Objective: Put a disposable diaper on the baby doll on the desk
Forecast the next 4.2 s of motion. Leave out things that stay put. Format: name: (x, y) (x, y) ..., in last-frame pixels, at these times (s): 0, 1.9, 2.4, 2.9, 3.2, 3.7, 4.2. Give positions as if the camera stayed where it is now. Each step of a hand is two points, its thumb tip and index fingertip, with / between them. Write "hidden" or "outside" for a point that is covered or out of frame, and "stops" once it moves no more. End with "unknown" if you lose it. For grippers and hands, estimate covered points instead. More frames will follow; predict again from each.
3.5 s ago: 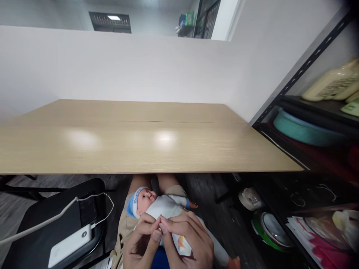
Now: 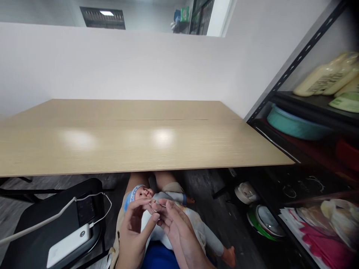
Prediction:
small piece of clear tape: (155, 205) hidden hidden hidden (171, 211) hidden hidden
right hand: (169, 201)/(158, 201) (216, 216)/(215, 209) (214, 198)/(213, 198) unknown

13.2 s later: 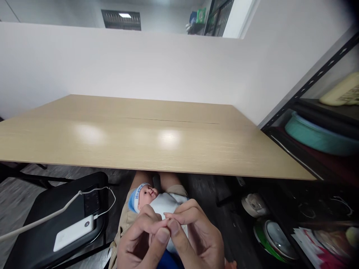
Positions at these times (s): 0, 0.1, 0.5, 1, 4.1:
right hand: (170, 217)/(167, 226) (171, 216)/(168, 227) (182, 219)/(176, 226) (185, 219)/(177, 220) unknown

